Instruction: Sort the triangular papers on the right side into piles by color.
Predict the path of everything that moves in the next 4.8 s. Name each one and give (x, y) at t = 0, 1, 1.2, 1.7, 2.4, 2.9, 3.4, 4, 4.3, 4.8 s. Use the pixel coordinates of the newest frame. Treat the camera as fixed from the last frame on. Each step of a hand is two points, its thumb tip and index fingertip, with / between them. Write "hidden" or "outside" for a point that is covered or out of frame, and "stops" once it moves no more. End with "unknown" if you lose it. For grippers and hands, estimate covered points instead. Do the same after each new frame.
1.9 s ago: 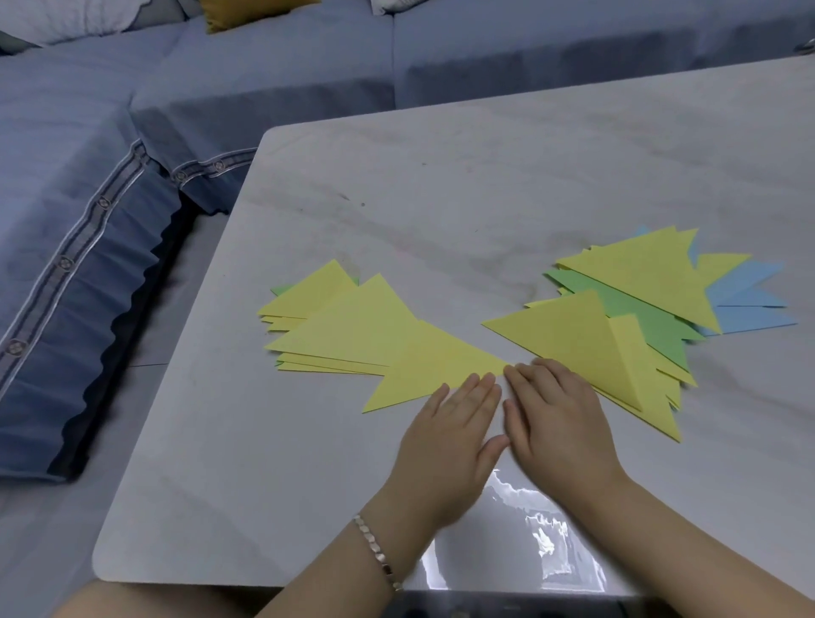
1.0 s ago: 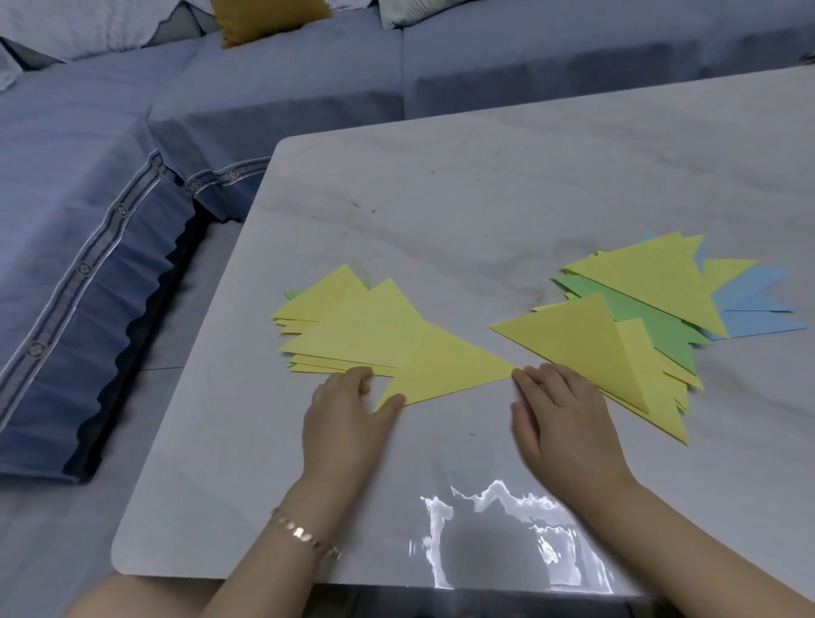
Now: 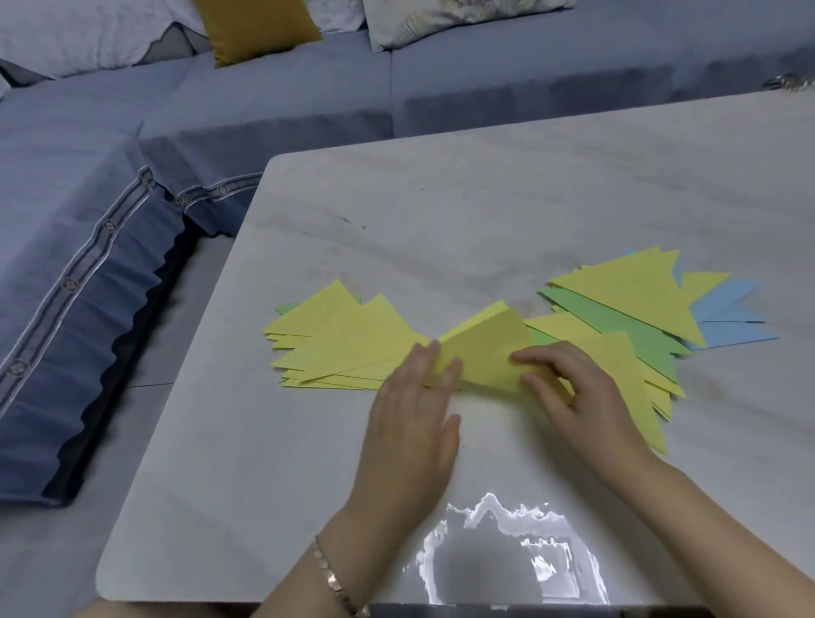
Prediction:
yellow paper triangle: (484, 350) (456, 373) (460, 374) (462, 372) (463, 373) (473, 375) (350, 320) (346, 329) stops
yellow paper triangle: (620, 370) (620, 370) (620, 370) (620, 370) (620, 370) (620, 370) (593, 364) (448, 397) (460, 391) (467, 397)
left hand: (457, 414)/(460, 367) (457, 438)/(454, 408) (458, 434)/(457, 400) (494, 448)/(494, 439) (391, 393)/(390, 420) (449, 391)/(419, 365) (332, 350)/(314, 306) (417, 397)/(427, 375) (463, 441)/(452, 387) (475, 447)/(455, 384)
right hand: (521, 374)/(506, 359) (549, 449)/(524, 405) (564, 441)/(538, 405) (556, 436)/(537, 402) (560, 449)/(539, 407) (566, 432)/(548, 406) (592, 389)/(581, 363) (481, 411)/(465, 401) (492, 476)/(466, 430) (580, 460)/(549, 423)

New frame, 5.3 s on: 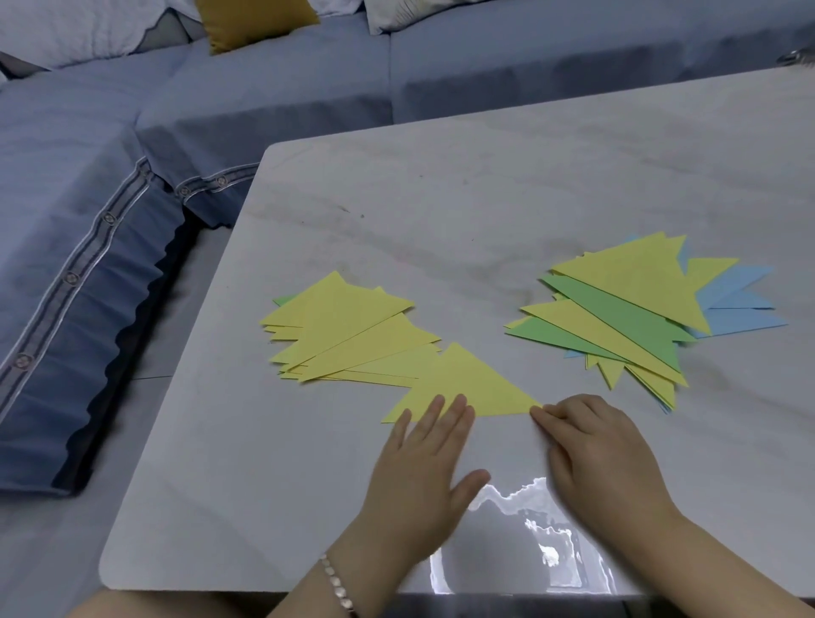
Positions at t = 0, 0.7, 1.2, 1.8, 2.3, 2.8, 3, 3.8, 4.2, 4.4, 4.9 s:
yellow paper triangle: (461, 386) (472, 371) (464, 387) (390, 314) (380, 320) stops
yellow paper triangle: (642, 273) (642, 273) (642, 273) (637, 269) (473, 341) (451, 365) (449, 364) (447, 367) stops
left hand: (482, 468)/(465, 433) (426, 397)/(391, 362) (440, 398)/(419, 375) (419, 352)/(406, 300) (429, 399)/(445, 359) (445, 410)/(442, 360) (446, 412)/(443, 362) (446, 412)/(444, 364) (486, 445)/(479, 425) (429, 445)/(428, 424) (408, 386)/(380, 365)
right hand: (566, 435)/(544, 411) (562, 437)/(545, 411) (561, 449)/(543, 417) (629, 299)/(662, 260) (502, 353)/(485, 332) (480, 446)/(464, 409) (479, 442)/(458, 396) (532, 396)/(526, 386) (532, 409)/(526, 390) (535, 414)/(529, 394) (536, 418)/(530, 396)

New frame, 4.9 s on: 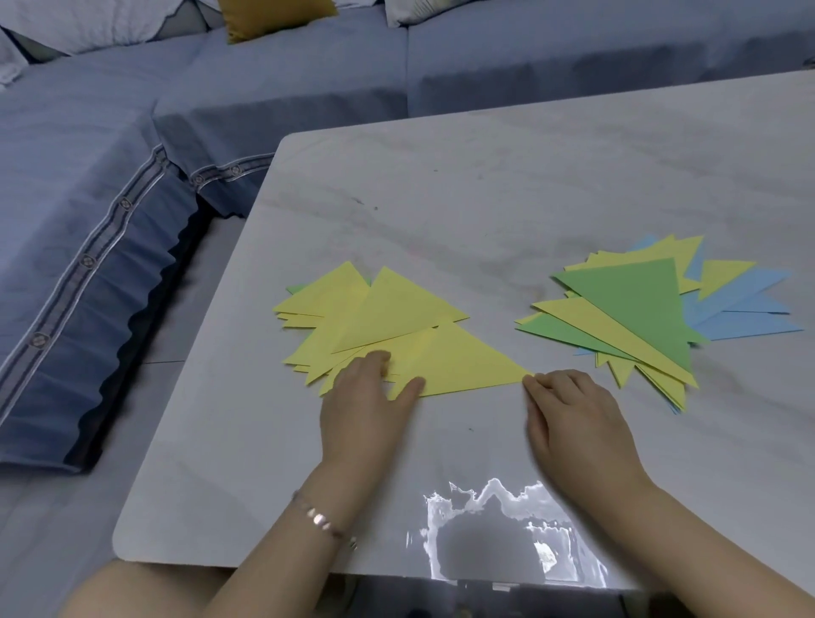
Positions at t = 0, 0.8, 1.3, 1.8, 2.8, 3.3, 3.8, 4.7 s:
yellow paper triangle: (452, 362) (405, 298) (383, 293) stops
green paper triangle: (641, 299) (641, 299) (620, 290) (487, 363) (495, 365) (485, 360) stops
left hand: (418, 377)/(391, 355) (401, 312)/(391, 281) (398, 335)/(397, 294) (476, 417)/(479, 366) (477, 419)/(471, 363) (513, 431)/(515, 379) (455, 432)/(446, 405) (445, 378)/(445, 379)
right hand: (544, 414)/(538, 392) (574, 383)/(562, 352) (620, 317)/(653, 271) (515, 377)/(504, 344) (581, 404)/(572, 399) (535, 413)/(528, 389) stops

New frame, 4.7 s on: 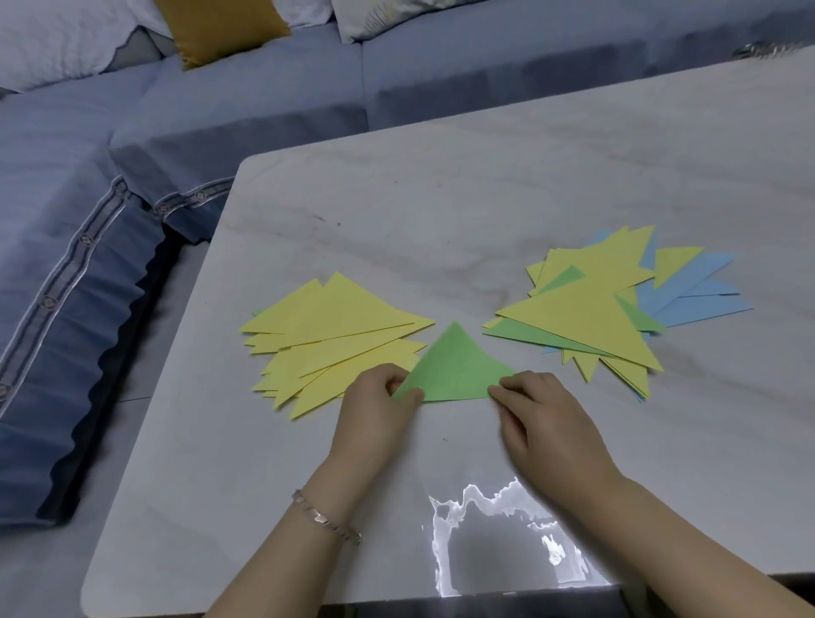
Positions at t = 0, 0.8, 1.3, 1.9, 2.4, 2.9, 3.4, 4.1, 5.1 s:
green paper triangle: (456, 370) (345, 323) stops
yellow paper triangle: (586, 317) (546, 332) (440, 372) (444, 373) (442, 373) (443, 375) (448, 369) (322, 326) (349, 320)
green paper triangle: (532, 334) (532, 334) (532, 334) (532, 334) (532, 334) (532, 334) (532, 334) (540, 324) (432, 366)
left hand: (415, 390)/(416, 391) (421, 400)/(421, 356) (442, 421)/(430, 369) (440, 435)/(425, 402) (476, 451)/(475, 426) (393, 436)/(388, 414) (406, 361)/(377, 361) (318, 357)/(303, 327) (435, 419)/(430, 370)
right hand: (510, 416)/(497, 395) (578, 344)/(562, 320) (466, 371)/(455, 356) (517, 459)/(484, 409) (555, 448)/(530, 404) (552, 456)/(529, 411) (554, 457)/(532, 413) (558, 350)/(581, 302) (459, 419)/(448, 398)

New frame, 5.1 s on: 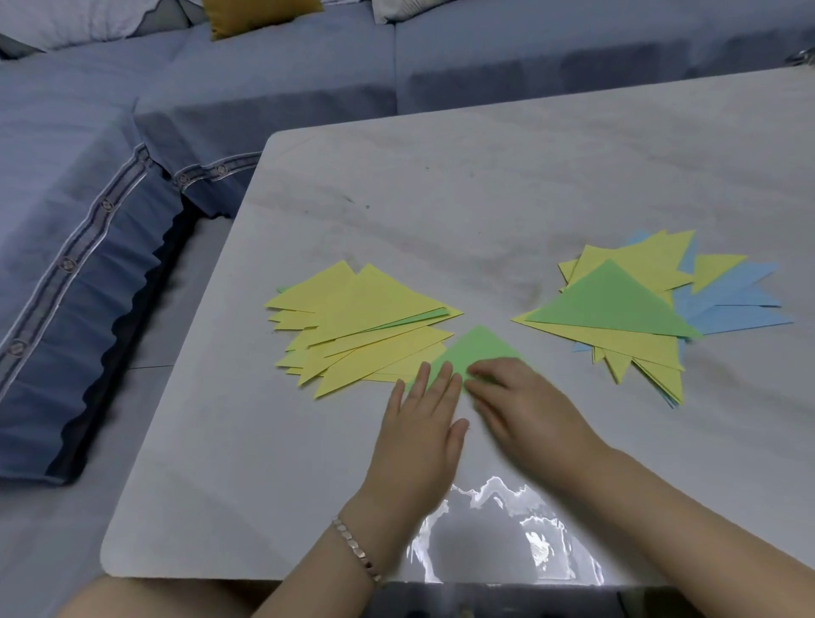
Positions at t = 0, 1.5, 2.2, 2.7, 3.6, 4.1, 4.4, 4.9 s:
green paper triangle: (479, 353) (492, 363) (495, 365) (506, 369) (392, 308) stops
green paper triangle: (611, 305) (611, 305) (611, 305) (611, 305) (510, 350) (492, 357) (495, 359) (500, 359)
left hand: (460, 408)/(457, 359) (532, 447)/(502, 407) (426, 412)/(402, 411) (438, 372)/(439, 359) (451, 424)/(467, 382) (474, 418)/(465, 381) (482, 429)/(473, 392) (553, 434)/(531, 407)
right hand: (484, 410)/(475, 388) (578, 417)/(569, 402) (576, 413)/(569, 404) (576, 406)/(567, 394) (518, 345)/(509, 317) (518, 437)/(498, 398) (575, 445)/(545, 399) (596, 412)/(575, 389)

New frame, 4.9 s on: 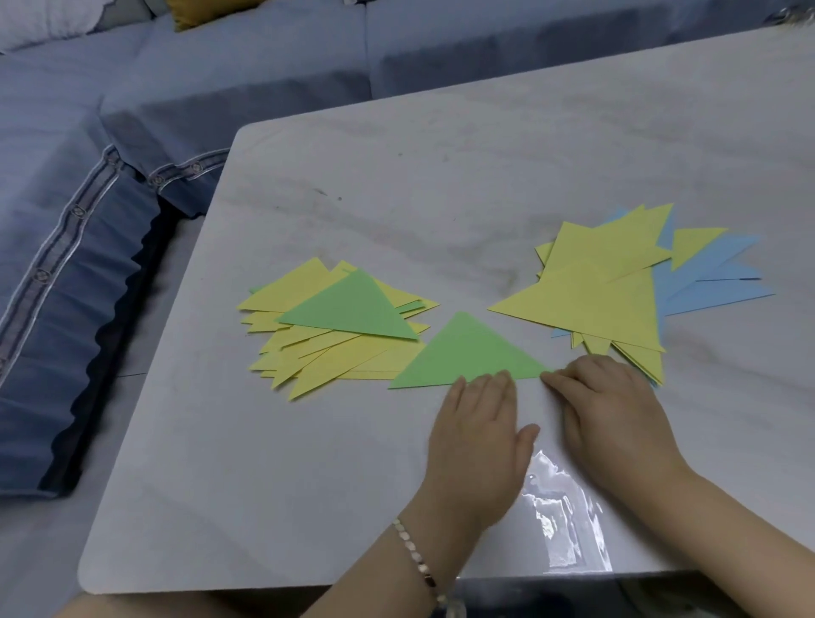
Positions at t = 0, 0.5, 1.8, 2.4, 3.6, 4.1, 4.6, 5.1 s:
green paper triangle: (466, 353) (466, 352) (368, 315) stops
yellow paper triangle: (590, 303) (590, 303) (587, 288) (520, 305) (451, 342) (465, 345) stops
left hand: (530, 423)/(510, 396) (482, 411)/(461, 385) (323, 319)/(304, 281) (413, 370)/(415, 330) (451, 399)/(458, 359) (461, 425)/(464, 384) (486, 410)/(469, 388) (381, 383)/(378, 398)
right hand: (574, 398)/(553, 376) (576, 409)/(556, 378) (598, 320)/(599, 289) (546, 306)/(554, 266) (521, 428)/(496, 385) (571, 419)/(549, 380) stops

